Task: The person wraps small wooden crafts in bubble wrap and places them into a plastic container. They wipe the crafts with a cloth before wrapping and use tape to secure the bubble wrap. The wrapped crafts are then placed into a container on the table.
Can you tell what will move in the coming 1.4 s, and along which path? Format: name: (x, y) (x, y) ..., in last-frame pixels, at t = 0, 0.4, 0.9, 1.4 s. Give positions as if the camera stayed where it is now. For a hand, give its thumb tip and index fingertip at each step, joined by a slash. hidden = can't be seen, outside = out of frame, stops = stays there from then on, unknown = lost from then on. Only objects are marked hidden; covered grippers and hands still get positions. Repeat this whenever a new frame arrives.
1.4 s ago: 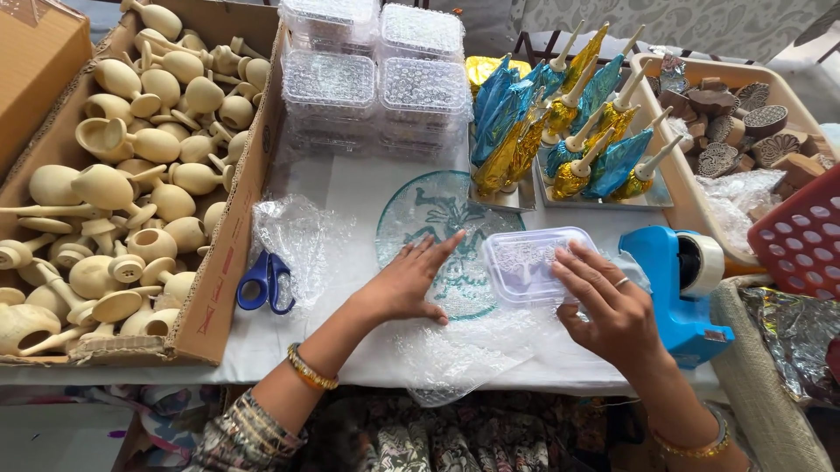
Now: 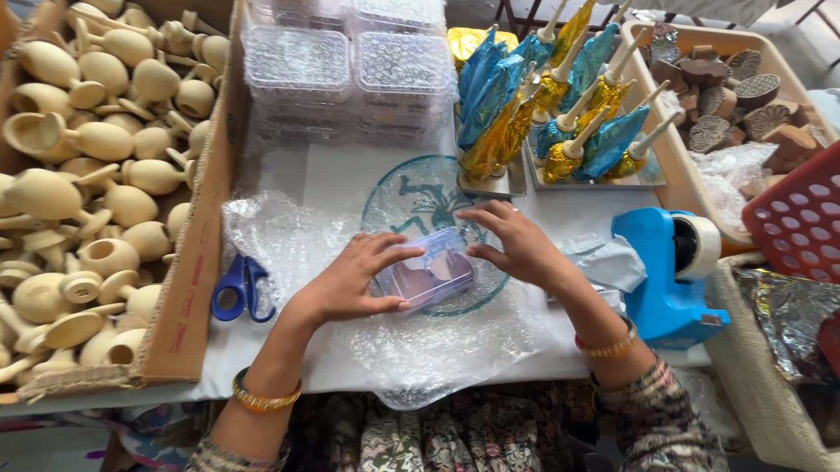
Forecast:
left hand: (407, 311)/(423, 255) (413, 411)/(442, 355) (401, 378)/(421, 349) (401, 381)/(418, 348)
right hand: (467, 261)/(457, 220) (516, 385)/(503, 305) (490, 384)/(499, 315) (480, 394)/(490, 325)

